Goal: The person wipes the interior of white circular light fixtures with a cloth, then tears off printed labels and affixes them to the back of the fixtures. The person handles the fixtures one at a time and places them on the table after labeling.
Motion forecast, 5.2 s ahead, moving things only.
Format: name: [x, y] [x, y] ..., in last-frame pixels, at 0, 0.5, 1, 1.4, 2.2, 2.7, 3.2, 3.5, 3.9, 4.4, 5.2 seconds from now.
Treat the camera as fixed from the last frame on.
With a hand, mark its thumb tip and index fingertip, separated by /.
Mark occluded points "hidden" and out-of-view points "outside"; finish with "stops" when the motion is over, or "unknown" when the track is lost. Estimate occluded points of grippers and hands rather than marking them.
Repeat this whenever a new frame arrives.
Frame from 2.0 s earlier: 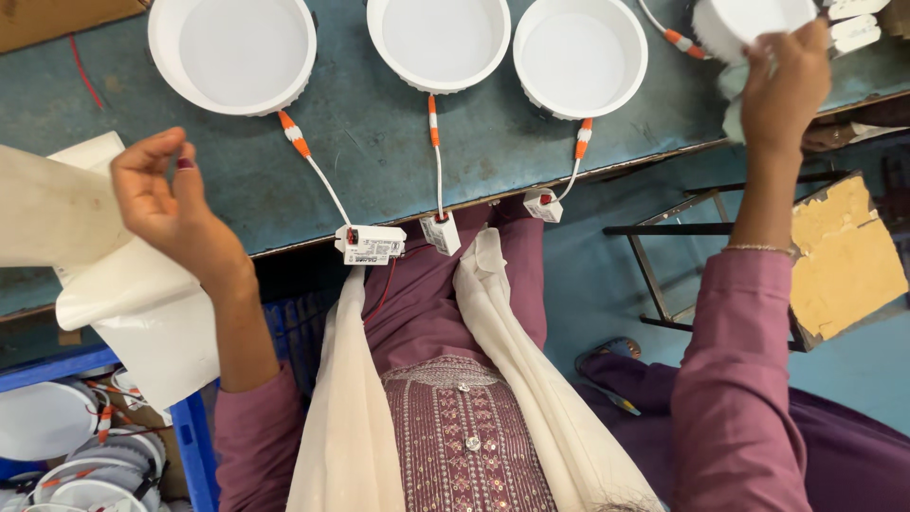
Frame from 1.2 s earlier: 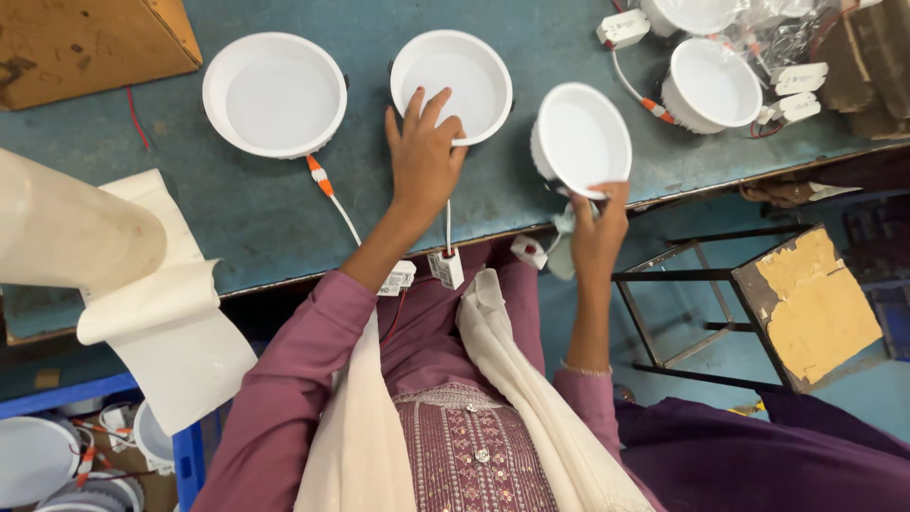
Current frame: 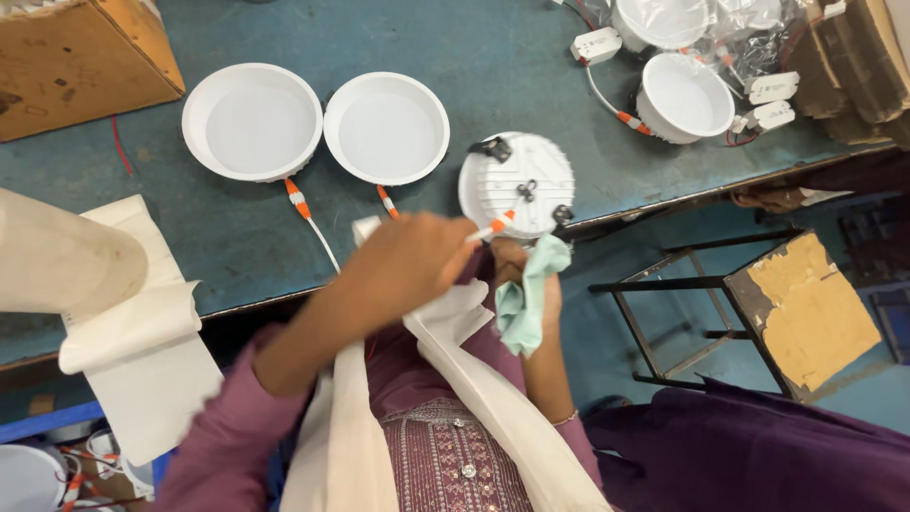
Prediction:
white round light fixture: [516, 186] [469, 209] [472, 207] [483, 197] [453, 223] stops
mint green cloth: [529, 296] [507, 304] [509, 320] [514, 311] [355, 284] hidden hidden hidden hidden hidden hidden
translucent white plastic bottle: [64, 256] [64, 256] [64, 256] [64, 256] [64, 256] [64, 256] [64, 256] [64, 256] [64, 256] outside outside
curled strip of printed labels: [136, 331] [136, 331] [136, 331] [136, 331] [136, 331] [136, 331] [136, 331] [51, 419] [37, 416] [49, 418] [34, 386]
left hand: [471, 249]/[466, 249] [471, 118]/[478, 121] [466, 103]/[464, 98] [496, 95]/[516, 92] [368, 290]/[367, 243] [118, 182]/[135, 178] [102, 441]/[110, 434] [70, 431]/[40, 424] [2, 383]/outside [54, 280]/outside [24, 342]/[19, 321]
right hand: [544, 247]/[531, 251] [504, 267]/[492, 277] [506, 257]/[492, 273] [519, 253]/[504, 265] [368, 328]/[357, 276] [431, 286]/[418, 274] [326, 339]/[320, 340] [192, 385]/[182, 355] [131, 378]/[134, 362] [143, 394]/[156, 374] [40, 271]/[49, 270]

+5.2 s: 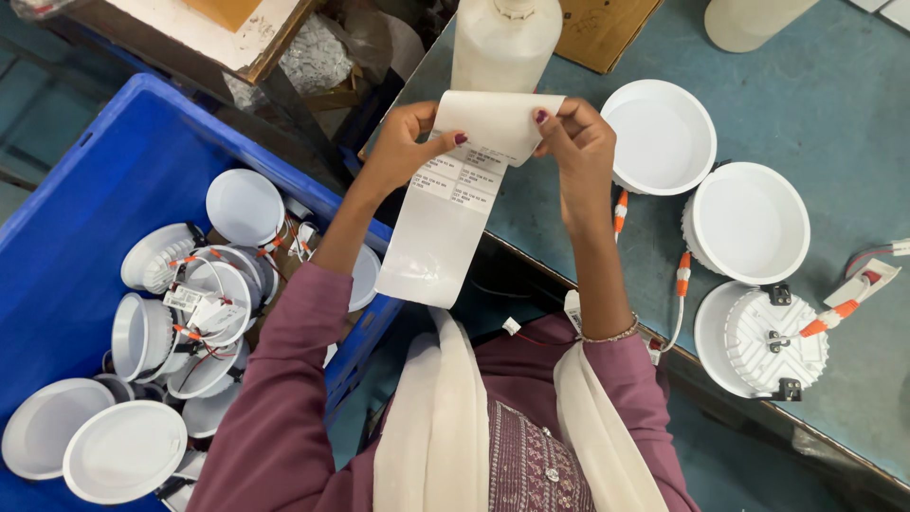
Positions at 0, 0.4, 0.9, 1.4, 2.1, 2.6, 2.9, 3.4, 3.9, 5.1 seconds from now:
small white printed label: [473, 196] [473, 198] [471, 197] [465, 195] [468, 194] [501, 208] [519, 224] [644, 309] [758, 381] [853, 495]
left hand: [463, 138]/[466, 119] [473, 129]/[476, 123] [478, 151]/[480, 131] [471, 140]/[463, 109] [473, 137]/[463, 107] [472, 141]/[463, 110] [471, 134]/[460, 104] [637, 305]/[649, 276] [750, 368]/[755, 359] [870, 478]/[874, 376]
right hand: [541, 112]/[537, 113] [527, 158]/[561, 148] [495, 173]/[504, 162] [476, 174]/[480, 162] [490, 205]/[488, 198] [514, 229]/[507, 218] [533, 238]/[530, 231] [670, 327]/[661, 311] [786, 431]/[805, 411] [850, 500]/[858, 496]

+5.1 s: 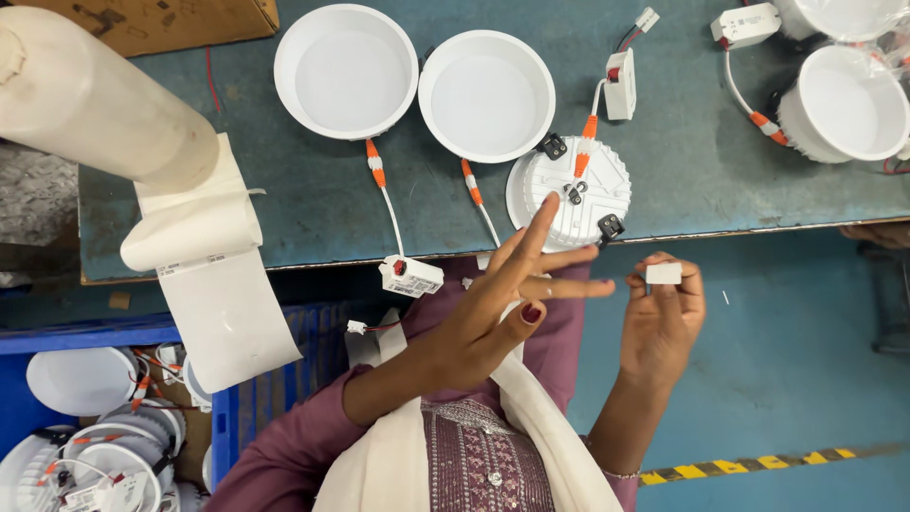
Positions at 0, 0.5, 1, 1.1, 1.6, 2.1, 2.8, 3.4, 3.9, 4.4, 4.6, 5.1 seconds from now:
small white printed label: [663, 273] [657, 271] [653, 272] [652, 266] [647, 272] [630, 220] [589, 175] stops
left hand: [536, 309]/[543, 201] [507, 273]/[549, 217] [343, 181]/[334, 119] [331, 183]/[333, 122] [383, 185]/[346, 96] [512, 168]/[521, 131] [573, 183]/[565, 170] [564, 174]/[557, 171] stops
right hand: [662, 279]/[667, 271] [659, 275]/[661, 268] [648, 274]/[656, 269] [648, 271]/[655, 265] [648, 274]/[654, 270] [630, 225]/[635, 213] [592, 182]/[605, 184] [598, 183]/[600, 185] [600, 178]/[600, 179] stops

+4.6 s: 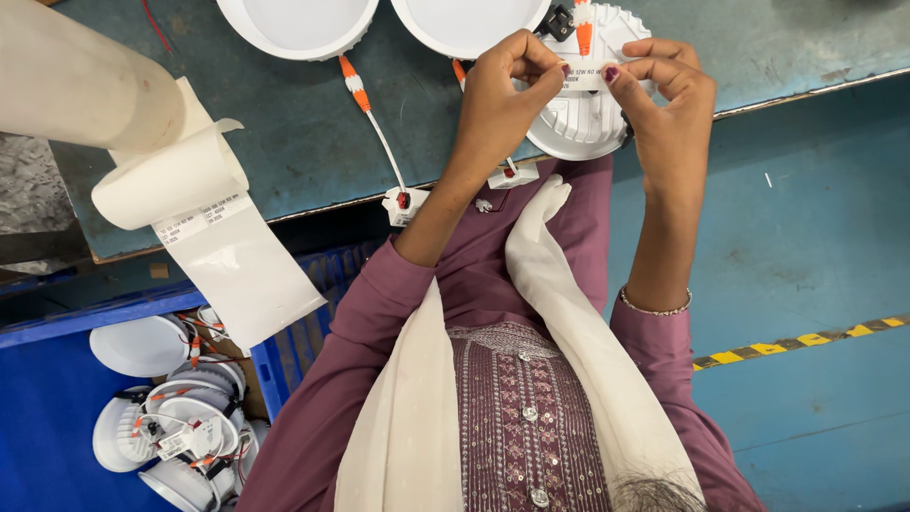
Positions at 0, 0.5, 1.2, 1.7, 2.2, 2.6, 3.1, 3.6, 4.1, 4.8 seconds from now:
small white printed label: [586, 77] [587, 76] [583, 79] [578, 80] [573, 85] [571, 78] [569, 82] stops
left hand: [562, 71]/[554, 74] [564, 75]/[554, 78] [565, 77]/[555, 80] [561, 79]/[551, 83] [562, 80]/[551, 85] [562, 82]/[554, 84] [560, 86]/[554, 88] [561, 84]/[555, 88] [557, 86]/[557, 77] [554, 90]/[551, 76]
right hand: [608, 75]/[609, 78] [611, 72]/[612, 73] [600, 72]/[609, 69] [600, 73]/[626, 50] [580, 91]/[588, 88] [575, 88]/[585, 81] [577, 84]/[583, 81] [575, 84]/[581, 88] [572, 88]/[583, 90] [572, 95]/[578, 96]

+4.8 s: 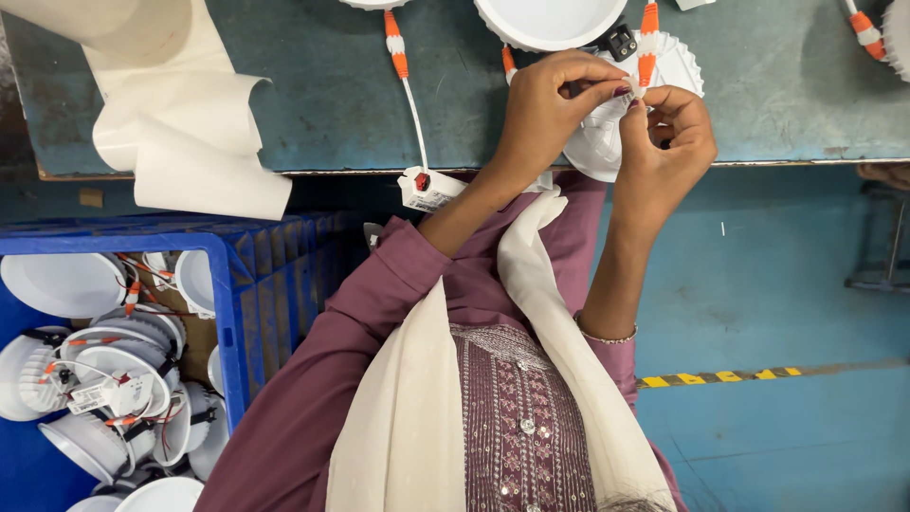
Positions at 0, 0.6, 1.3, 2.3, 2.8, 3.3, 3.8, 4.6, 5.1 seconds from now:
white round light fixture: [633, 105] [633, 105] [633, 105] [631, 109] [820, 15] outside outside stops
curled strip of printed labels: [185, 142] [185, 142] [185, 142] [185, 142] [185, 142] [185, 142] [185, 142] outside [1, 198]
left hand: [620, 89]/[621, 74] [604, 90]/[621, 43] [610, 99]/[621, 75] [602, 78]/[612, 57] [512, 91]/[532, 76] [446, 100]/[463, 91] [175, 166]/[163, 147] [8, 158]/[20, 145] outside
right hand: [636, 99]/[642, 102] [636, 101]/[643, 101] [630, 108]/[633, 104] [634, 192]/[635, 186] [818, 77]/[838, 62] outside [691, 52]/[694, 33] [62, 68]/[89, 70] [54, 104]/[61, 89]

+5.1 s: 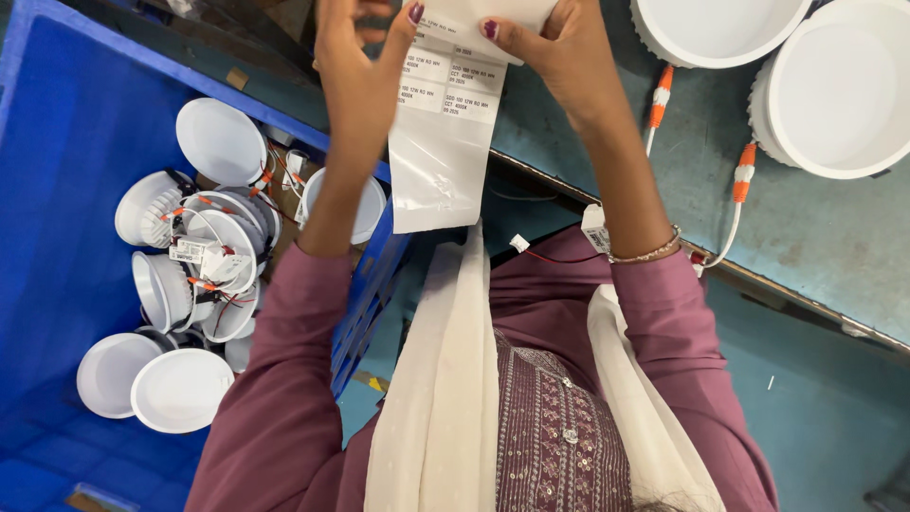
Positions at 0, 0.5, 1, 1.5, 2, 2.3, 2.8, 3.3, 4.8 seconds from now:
white round light fixture: [845, 90] [845, 90] [845, 90] [845, 90] [845, 90] [845, 90] [845, 90] [845, 90] [721, 170]
curled strip of printed labels: [448, 92] [468, 98] [463, 98] [471, 97] [454, 98] [438, 94] [458, 78] stops
small white printed label: [419, 94] hidden hidden hidden [419, 72] [385, 75] [553, 148] [770, 229] [900, 422]
left hand: [418, 15]/outside [460, 56]/[450, 32] [466, 50]/[450, 34] [466, 48]/[463, 37] [426, 54]/[424, 46] [363, 87]/[360, 84] [514, 173]/[521, 164] [676, 210]/[717, 188] outside
right hand: [491, 29]/[493, 17] [488, 37]/[495, 19] [486, 35]/[492, 21] [499, 30]/[501, 32] [500, 31]/[511, 33] [487, 31]/[501, 37] [540, 188]/[574, 169] [776, 245]/[797, 248] outside

